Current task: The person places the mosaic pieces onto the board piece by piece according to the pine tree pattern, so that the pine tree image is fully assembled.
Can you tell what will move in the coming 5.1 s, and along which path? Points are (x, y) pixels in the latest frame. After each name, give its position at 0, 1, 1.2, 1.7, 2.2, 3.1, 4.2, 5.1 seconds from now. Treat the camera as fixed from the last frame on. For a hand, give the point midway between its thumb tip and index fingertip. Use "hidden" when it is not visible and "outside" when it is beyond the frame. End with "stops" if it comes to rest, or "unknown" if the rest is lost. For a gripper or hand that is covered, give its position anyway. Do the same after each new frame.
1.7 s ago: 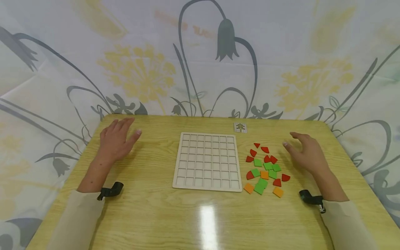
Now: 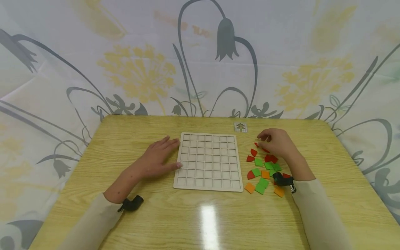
small red triangle tile: (257, 144) (257, 144) (256, 144) (252, 141) (241, 140) (215, 136) (208, 140) (208, 140)
left hand: (182, 152) (183, 164) stops
right hand: (259, 141) (258, 145) (257, 145) (254, 140) (242, 139) (215, 135) (208, 136) (208, 138)

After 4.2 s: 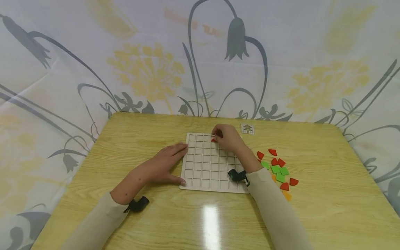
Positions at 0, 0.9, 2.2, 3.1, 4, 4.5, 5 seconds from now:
right hand: (214, 137) (215, 138) (216, 138) (226, 142) (248, 147) (257, 145) (259, 150)

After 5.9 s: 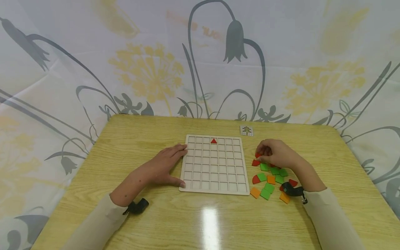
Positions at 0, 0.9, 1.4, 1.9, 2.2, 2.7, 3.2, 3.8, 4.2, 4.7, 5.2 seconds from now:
red quarter-circle tile: (258, 155) (258, 155) (258, 155) (259, 154) (258, 154) (258, 153) (257, 153) (247, 152) (241, 151) (231, 147) (223, 145)
right hand: (258, 157) (257, 156) (258, 157) (258, 156) (257, 156) (256, 157) (256, 154) (246, 150) (241, 149) (231, 145) (223, 142)

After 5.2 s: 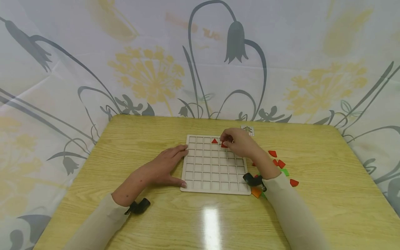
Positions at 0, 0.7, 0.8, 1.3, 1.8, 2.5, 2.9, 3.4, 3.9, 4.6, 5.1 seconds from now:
right hand: (224, 142) (222, 143) (222, 144) (222, 145) (229, 145) (246, 151) (252, 157) (253, 163) stops

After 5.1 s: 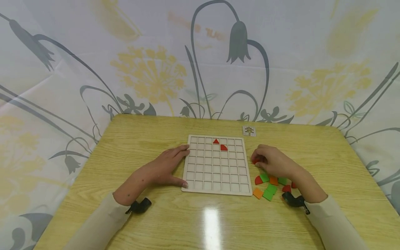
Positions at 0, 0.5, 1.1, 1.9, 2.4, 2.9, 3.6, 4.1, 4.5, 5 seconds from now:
red quarter-circle tile: (256, 160) (248, 155) (235, 155) (219, 148) (212, 146) stops
right hand: (254, 162) (245, 156) (235, 155) (220, 148) (213, 145) (211, 143) (210, 144) (212, 144) (219, 145) (232, 148)

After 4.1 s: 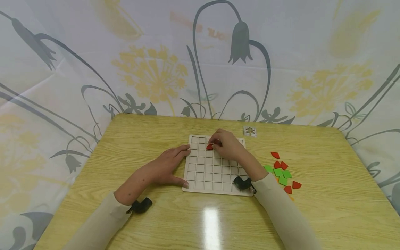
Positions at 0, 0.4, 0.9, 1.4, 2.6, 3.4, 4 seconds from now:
right hand: (213, 144) (220, 145) (233, 149) (246, 151) (272, 147) (274, 156) (274, 156)

